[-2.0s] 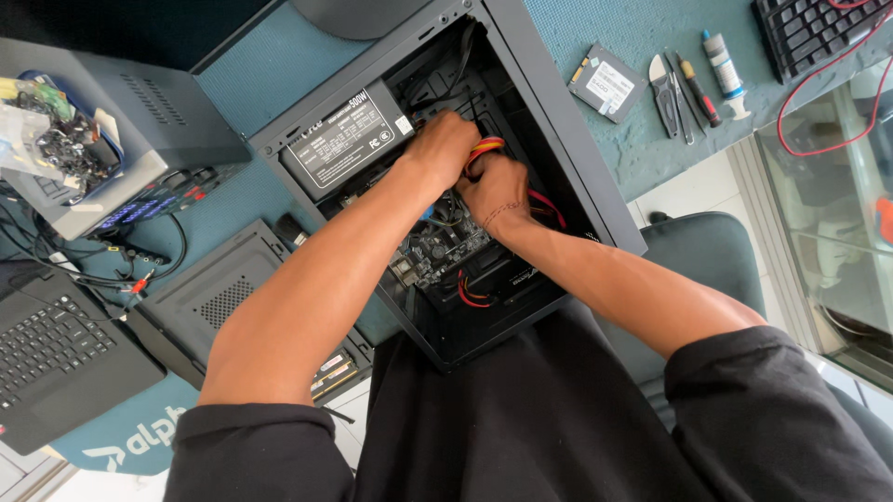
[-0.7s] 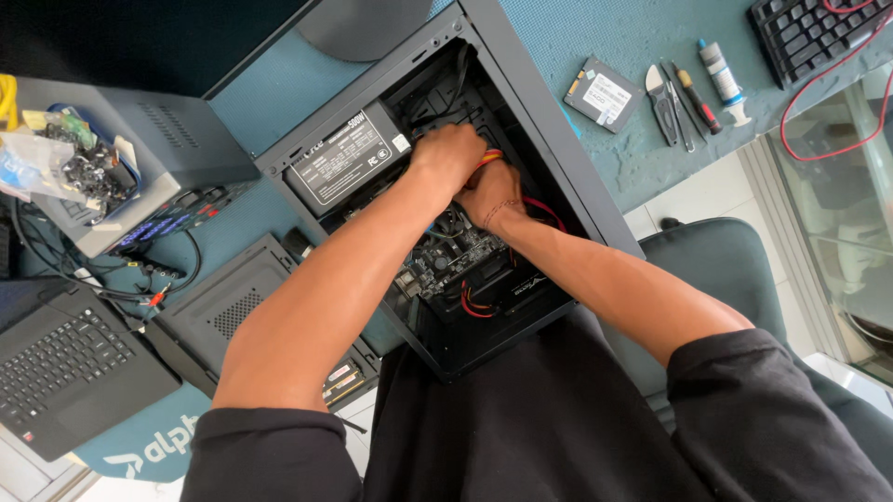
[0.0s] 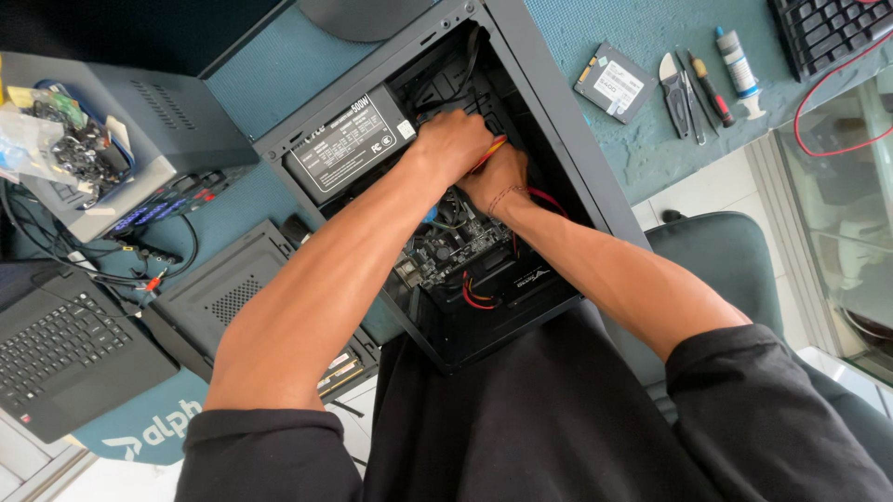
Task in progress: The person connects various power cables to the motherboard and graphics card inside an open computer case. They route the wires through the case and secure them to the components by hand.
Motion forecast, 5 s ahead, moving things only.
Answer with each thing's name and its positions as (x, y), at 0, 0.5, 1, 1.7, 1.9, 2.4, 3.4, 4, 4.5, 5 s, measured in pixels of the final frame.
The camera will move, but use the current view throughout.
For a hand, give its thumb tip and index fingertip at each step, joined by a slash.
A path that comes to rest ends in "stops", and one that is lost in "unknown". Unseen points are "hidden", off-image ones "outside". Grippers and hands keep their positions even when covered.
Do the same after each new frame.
left hand: (485, 136)/(477, 143) (471, 143)/(471, 152) (482, 246)/(459, 212) (498, 251)/(493, 242) (500, 250)/(494, 240) (494, 242)/(485, 226) (503, 130)/(475, 132) (468, 125)/(473, 135) stops
right hand: (454, 177)/(476, 164) (461, 176)/(474, 170) (458, 174)/(478, 171) (449, 176)/(470, 164) (447, 178)/(472, 165) (451, 177)/(471, 166) (471, 164)/(484, 157) (465, 171)/(482, 163) (456, 175)/(478, 165) (455, 176)/(475, 164)

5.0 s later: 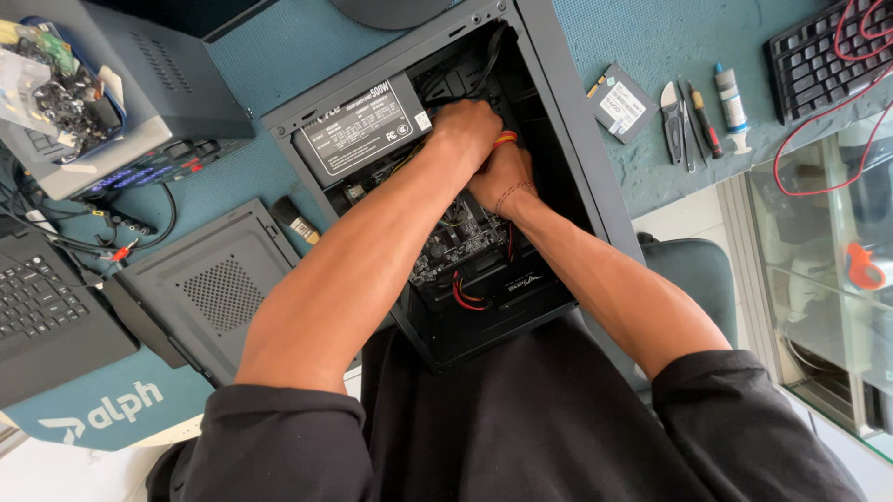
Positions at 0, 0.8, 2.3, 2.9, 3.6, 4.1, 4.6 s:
left hand: (476, 127)/(480, 139) (483, 116)/(481, 132) (463, 152)/(484, 132) (480, 147)/(485, 151) (471, 153)/(483, 146) (479, 136)/(484, 145) (477, 161)/(490, 123)
right hand: (461, 175)/(480, 165) (461, 180)/(477, 166) (477, 187)/(491, 192) (473, 177)/(482, 178) (452, 175)/(478, 178) (465, 173)/(479, 175) (479, 184)/(489, 178)

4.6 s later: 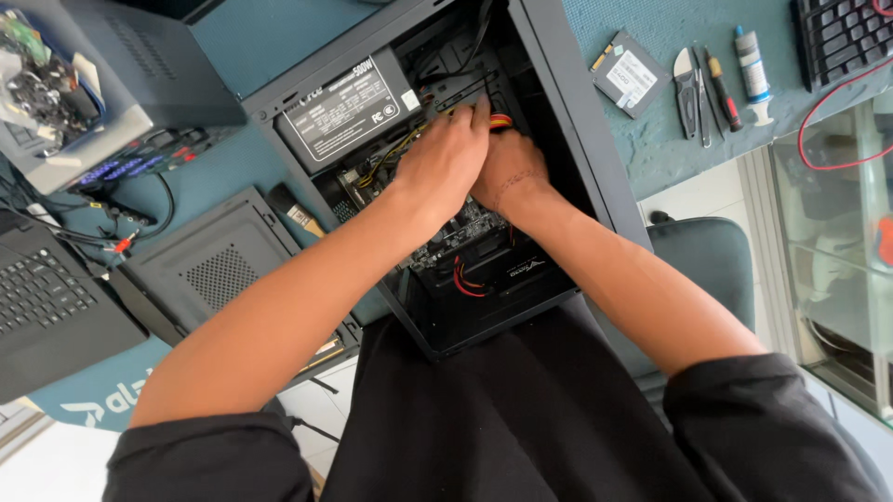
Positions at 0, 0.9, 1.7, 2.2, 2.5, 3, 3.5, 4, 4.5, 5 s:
multicolored 24-pin power cable bundle: (500, 123) hidden hidden hidden hidden (473, 129) (469, 133) (465, 138) hidden hidden
left hand: (469, 140)/(482, 99) (476, 273)/(463, 258) (536, 221)/(494, 195) (514, 217)/(489, 220) (511, 221)/(489, 214) (483, 197)/(478, 201) (502, 66)/(486, 71) (467, 91)/(476, 82) (477, 90)/(488, 63) (452, 123)/(472, 100)
right hand: (474, 165)/(485, 158) (453, 130)/(486, 120) (434, 157)/(466, 120) (437, 153)/(473, 121) (437, 153)/(474, 129) (485, 116)/(495, 119) (453, 124)/(461, 84) (458, 155)/(474, 140) stops

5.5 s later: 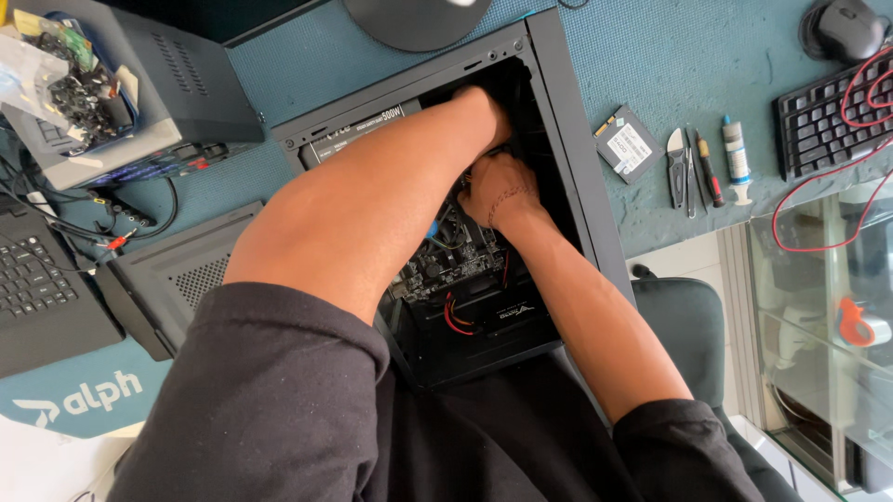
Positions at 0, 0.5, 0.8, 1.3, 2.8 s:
left hand: (480, 148)/(489, 140) (483, 147)/(493, 142) (488, 140)/(494, 140) (498, 135)/(503, 114) (325, 306)/(329, 298)
right hand: (464, 193)/(480, 184) (465, 192)/(482, 188) (462, 190)/(476, 193) (446, 212)/(465, 203) (477, 212)/(476, 209)

